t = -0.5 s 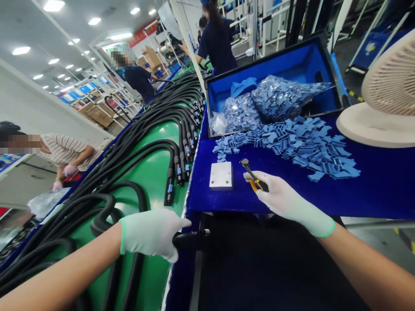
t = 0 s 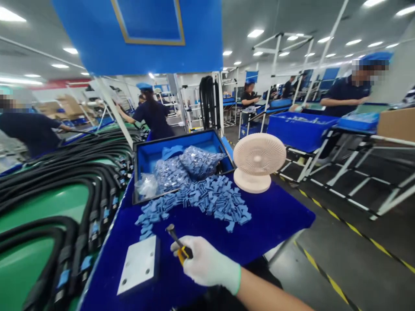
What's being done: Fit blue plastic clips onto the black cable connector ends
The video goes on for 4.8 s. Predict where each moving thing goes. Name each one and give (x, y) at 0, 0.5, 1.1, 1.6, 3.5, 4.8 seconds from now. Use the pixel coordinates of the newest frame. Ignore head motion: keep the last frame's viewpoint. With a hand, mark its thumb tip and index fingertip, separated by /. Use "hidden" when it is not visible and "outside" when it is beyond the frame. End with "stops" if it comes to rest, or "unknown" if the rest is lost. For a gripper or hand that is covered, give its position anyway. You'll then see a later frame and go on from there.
yellow and black pliers: (181, 246) (178, 242) (152, 286) (155, 286) (201, 248) (201, 248)
black hose with connector: hidden (150, 289) outside outside (169, 280) hidden
right hand: (189, 268)/(171, 252) (189, 260)/(172, 250) (177, 294)/(150, 277) (180, 292)/(162, 296) outside/(165, 262) (197, 210)/(197, 209)

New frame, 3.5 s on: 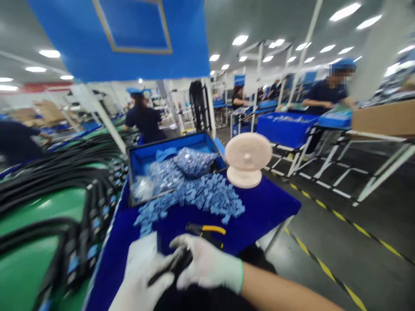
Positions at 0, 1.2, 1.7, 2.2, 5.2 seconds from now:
black hose with connector: (174, 263) hidden (77, 246) (101, 236) hidden
right hand: (177, 301)/(169, 250) (195, 204)/(195, 204) (175, 225)/(171, 220) (138, 263)/(141, 264) unknown

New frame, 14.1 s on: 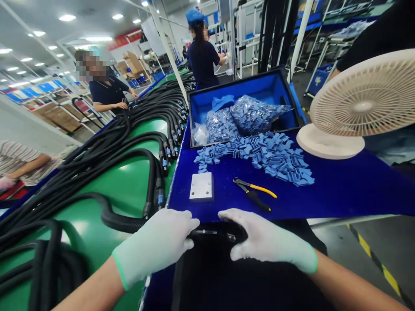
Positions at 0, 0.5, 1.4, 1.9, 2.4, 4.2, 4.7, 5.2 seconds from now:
yellow and black pliers: (253, 190) (253, 190) (225, 198) (198, 202) (212, 204) (241, 194) stops
black hose with connector: (200, 233) (192, 228) (180, 219) (189, 216) (190, 218) (178, 201) (161, 156) (171, 159)
right hand: (234, 256)/(219, 214) (253, 214)/(251, 199) (236, 205)/(219, 200) (214, 211)/(182, 200) (224, 211)/(222, 214) (221, 223)/(217, 204) (215, 163)/(216, 160) (208, 178)/(211, 179)

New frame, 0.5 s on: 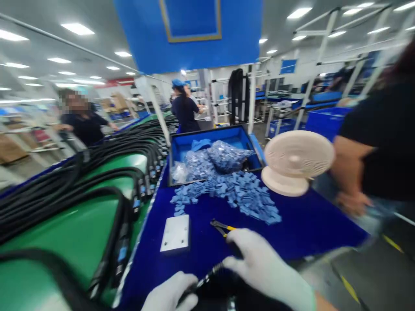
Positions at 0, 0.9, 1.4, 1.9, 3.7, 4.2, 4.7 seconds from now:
yellow and black pliers: (224, 229) (204, 249) (174, 259) (189, 259) (219, 243) stops
black hose with connector: (163, 298) (149, 287) (161, 279) (162, 283) (151, 259) (139, 202) (149, 204)
right hand: (233, 267)/(230, 247) (215, 257)/(198, 252) (191, 269)/(156, 258) (203, 267)/(200, 271) (199, 284)/(195, 258) (196, 205)/(196, 201) (187, 224)/(190, 226)

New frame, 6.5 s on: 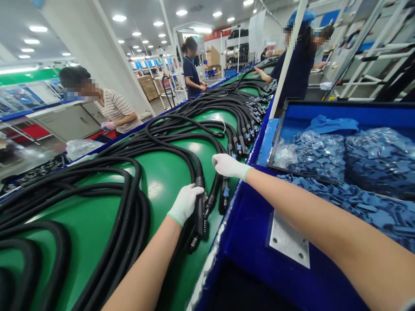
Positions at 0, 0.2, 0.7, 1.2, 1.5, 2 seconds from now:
black hose with connector: (200, 190) (185, 185) (252, 213) (270, 219) (282, 197) (302, 218)
left hand: (205, 190)/(201, 191) (199, 187)/(195, 183) (288, 232)/(280, 212) (321, 244)/(309, 225) (328, 221)/(307, 200) (368, 246)/(336, 216)
right hand: (219, 168)/(215, 169) (237, 214)/(229, 206) outside outside/(313, 295) outside/(352, 285) outside/(356, 299)

